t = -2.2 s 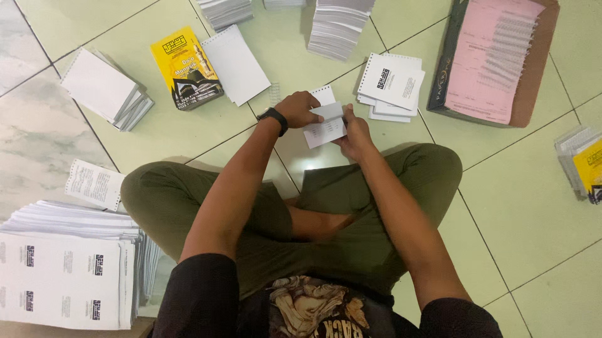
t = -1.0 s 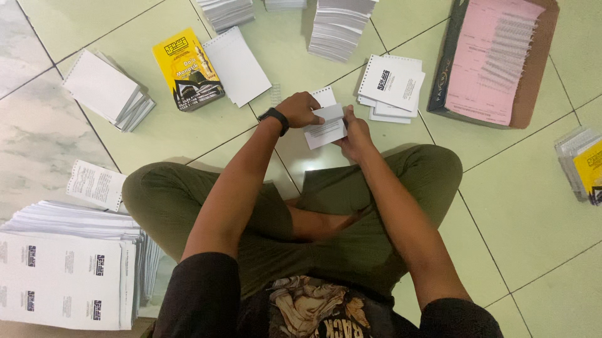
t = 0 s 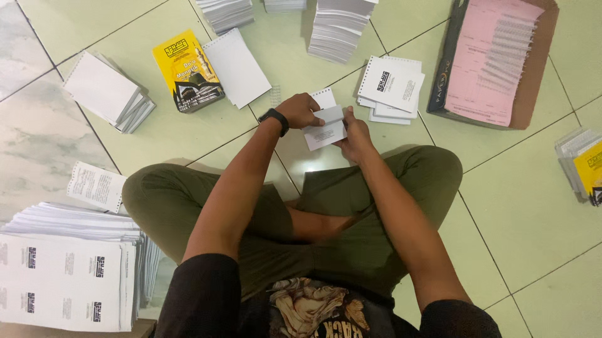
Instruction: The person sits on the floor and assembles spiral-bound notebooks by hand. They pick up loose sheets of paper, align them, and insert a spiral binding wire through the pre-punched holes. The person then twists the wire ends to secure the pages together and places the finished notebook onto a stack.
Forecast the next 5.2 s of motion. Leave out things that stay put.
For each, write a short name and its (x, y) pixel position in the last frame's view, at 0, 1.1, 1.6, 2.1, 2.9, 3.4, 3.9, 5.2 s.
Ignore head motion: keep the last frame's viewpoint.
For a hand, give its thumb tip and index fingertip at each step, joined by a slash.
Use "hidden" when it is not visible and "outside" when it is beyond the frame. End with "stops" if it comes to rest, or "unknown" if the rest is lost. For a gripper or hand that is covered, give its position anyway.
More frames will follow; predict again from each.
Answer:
punched white page stack: (324, 122) (300, 84) (319, 118) (320, 107) (319, 109) (318, 115) (239, 83) (114, 89)
left hand: (326, 124)/(323, 118) (287, 109)/(287, 100) (318, 143)/(320, 128) (312, 117)/(301, 101) (307, 118)/(303, 103) (307, 123)/(297, 104) (234, 98)/(206, 85) (108, 89)/(90, 105)
right hand: (351, 106)/(333, 118) (407, 101)/(418, 87) (339, 112)/(320, 111) (331, 121)/(333, 106) (328, 125)/(331, 111) (328, 126)/(329, 121) (277, 110)/(278, 88) (194, 75)/(202, 68)

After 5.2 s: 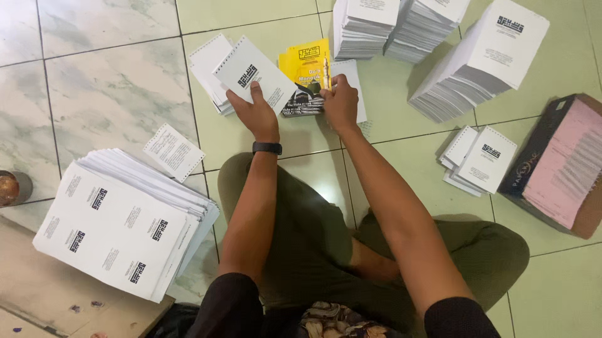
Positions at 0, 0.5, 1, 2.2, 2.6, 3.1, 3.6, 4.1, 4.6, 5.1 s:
punched white page stack: (254, 77) (263, 80) (285, 79) (401, 130) (415, 152) (377, 110) (316, 94) (317, 98) (358, 137) (414, 201)
yellow printed cover: (307, 75) (327, 60) (285, 79) hidden hidden hidden hidden hidden hidden hidden
blank white back cover: (348, 80) (348, 80) (341, 90) (397, 136) (411, 157) (374, 112) (313, 93) (314, 97) (354, 136) (409, 199)
white spiral binding wire: (370, 134) (370, 134) (370, 134) (370, 134) (370, 134) (370, 134) (394, 137) (393, 162) (415, 162) (507, 192)
left hand: (253, 76)/(225, 83) (261, 84)/(232, 88) (285, 78)/(261, 67) (391, 139)/(378, 118) (398, 160)/(404, 148) (357, 123)/(355, 112) (316, 100)/(287, 89) (314, 106)/(287, 95) (355, 137)/(350, 112) (413, 203)/(408, 186)
right hand: (322, 88)/(330, 85) (355, 75)/(351, 84) (350, 82)/(369, 80) (399, 147)/(416, 130) (420, 168)/(425, 157) (397, 143)/(400, 131) (390, 145)/(401, 133) (389, 168)/(407, 158) (413, 165)/(414, 156) (508, 199)/(555, 177)

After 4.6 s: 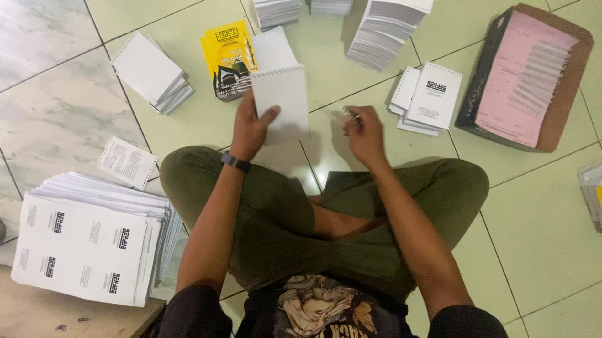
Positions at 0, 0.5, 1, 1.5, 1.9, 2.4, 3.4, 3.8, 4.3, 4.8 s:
punched white page stack: (280, 103) (339, 153) (356, 184) (356, 195) (356, 203) (352, 197) (354, 200) (348, 195) stops
blank white back cover: (280, 103) (339, 153) (356, 184) (356, 195) (356, 203) (352, 197) (354, 200) (348, 195) stops
white spiral binding wire: (351, 115) (419, 121) (377, 150) (378, 163) (376, 168) (370, 162) (374, 162) (367, 163) stops
left hand: (276, 104)/(264, 79) (337, 155)/(331, 140) (347, 182)/(344, 171) (349, 196)/(347, 181) (348, 202)/(352, 176) (338, 197)/(345, 170) (344, 201)/(351, 180) (335, 198)/(343, 181) (328, 189)/(337, 171) (330, 190)/(337, 170)
right hand: (348, 118)/(347, 110) (417, 127)/(455, 93) (369, 160)/(374, 123) (374, 174)/(373, 132) (367, 182)/(358, 141) (346, 166)/(346, 160) (361, 168)/(370, 163) (359, 168)/(367, 163) (368, 163)/(374, 159) (371, 169)/(376, 158)

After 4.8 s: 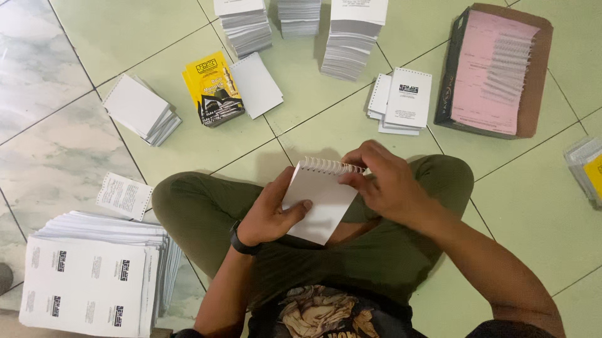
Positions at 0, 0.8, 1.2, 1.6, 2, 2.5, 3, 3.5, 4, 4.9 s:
punched white page stack: (321, 202) (320, 202) (322, 207) (324, 207) (326, 209) (328, 212) (329, 215) (333, 213) (329, 210) (297, 200)
blank white back cover: (321, 202) (320, 202) (322, 207) (324, 207) (326, 209) (328, 212) hidden hidden hidden (297, 203)
white spiral binding wire: (334, 166) (334, 162) (336, 173) (339, 174) (339, 178) (341, 183) (343, 220) (344, 210) (342, 202) (315, 172)
left hand: (307, 199)/(312, 180) (307, 196)/(310, 178) (307, 205)/(312, 187) (312, 210)/(319, 187) (315, 211)/(320, 189) (315, 217)/(324, 189) (323, 225)/(333, 198) (322, 229)/(325, 201) (303, 226)/(319, 204) (289, 208)/(290, 177)
right hand: (341, 175)/(346, 164) (351, 169)/(359, 167) (346, 181)/(352, 176) (342, 181)/(346, 172) (340, 183)/(343, 177) (333, 189)/(338, 182) (346, 213)/(339, 202) (345, 214)/(334, 191) (345, 213)/(344, 197) (294, 179)/(298, 170)

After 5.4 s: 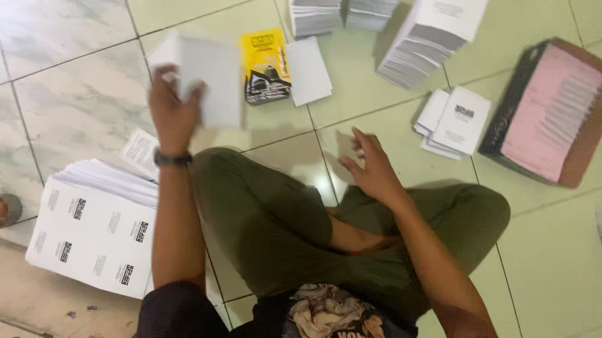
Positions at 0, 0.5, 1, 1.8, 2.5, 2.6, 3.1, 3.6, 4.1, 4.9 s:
punched white page stack: (209, 83) (179, 61) stops
punched white page stack: (462, 119) (462, 119) (462, 121) (466, 121) (490, 115) (469, 120) (377, 122) (377, 125) (380, 126) (205, 65)
blank white back cover: (209, 83) (179, 61) stops
left hand: (199, 84)/(177, 68) (189, 73)/(153, 79) (304, 108)/(282, 79) (450, 134)/(430, 129) (460, 136)/(455, 125) (438, 140)/(435, 128) (364, 131)/(366, 121) (367, 133)/(362, 114) (366, 135)/(361, 130) (212, 76)/(175, 80)
right hand: (342, 158)/(356, 131) (374, 160)/(377, 166) (459, 125)/(492, 127) (460, 126)/(491, 123) (484, 123)/(489, 124) (464, 128)/(467, 120) (384, 132)/(391, 120) (386, 137)/(403, 119) (387, 137)/(385, 131) (277, 85)/(292, 83)

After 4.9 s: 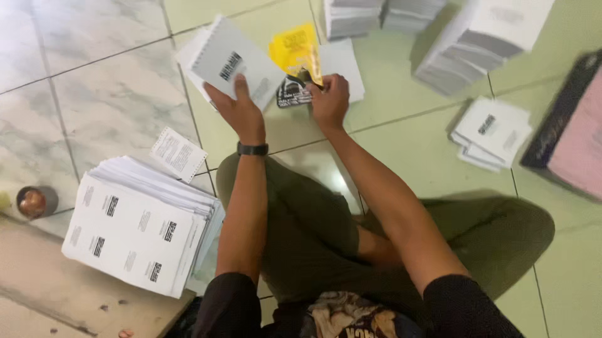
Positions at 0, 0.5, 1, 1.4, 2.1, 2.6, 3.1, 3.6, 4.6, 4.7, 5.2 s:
punched white page stack: (235, 66) (234, 66) (267, 83) (270, 82) (275, 79) (329, 102) (410, 108) (408, 120) (348, 107) (361, 113) (388, 149)
yellow printed cover: (298, 62) (301, 55) (295, 60) (288, 68) (284, 75) (308, 99) (436, 106) hidden hidden hidden hidden
blank white back cover: (342, 68) (342, 68) (342, 68) (342, 68) (361, 65) (339, 96) (404, 112) (403, 124) (344, 103) (357, 110) (383, 146)
white spiral binding wire: hidden hidden hidden hidden hidden hidden hidden hidden (366, 151) (396, 144) (412, 121)
left hand: (243, 78)/(206, 81) (239, 71)/(200, 73) (270, 84)/(245, 69) (279, 62)/(261, 49) (277, 78)/(264, 64) (333, 107)/(321, 79) (400, 119)/(386, 94) (392, 128)/(394, 120) (344, 116)/(333, 89) (362, 123)/(344, 94) (385, 154)/(380, 136)
right hand: (307, 86)/(323, 85) (311, 75)/(319, 74) (323, 72)/(328, 85) (308, 83)/(323, 91) (369, 79)/(375, 83) (348, 115)/(370, 100) (425, 129)/(436, 114) (418, 136)/(428, 120) (367, 160)/(367, 149) (405, 147)/(396, 142) (413, 130)/(425, 112)

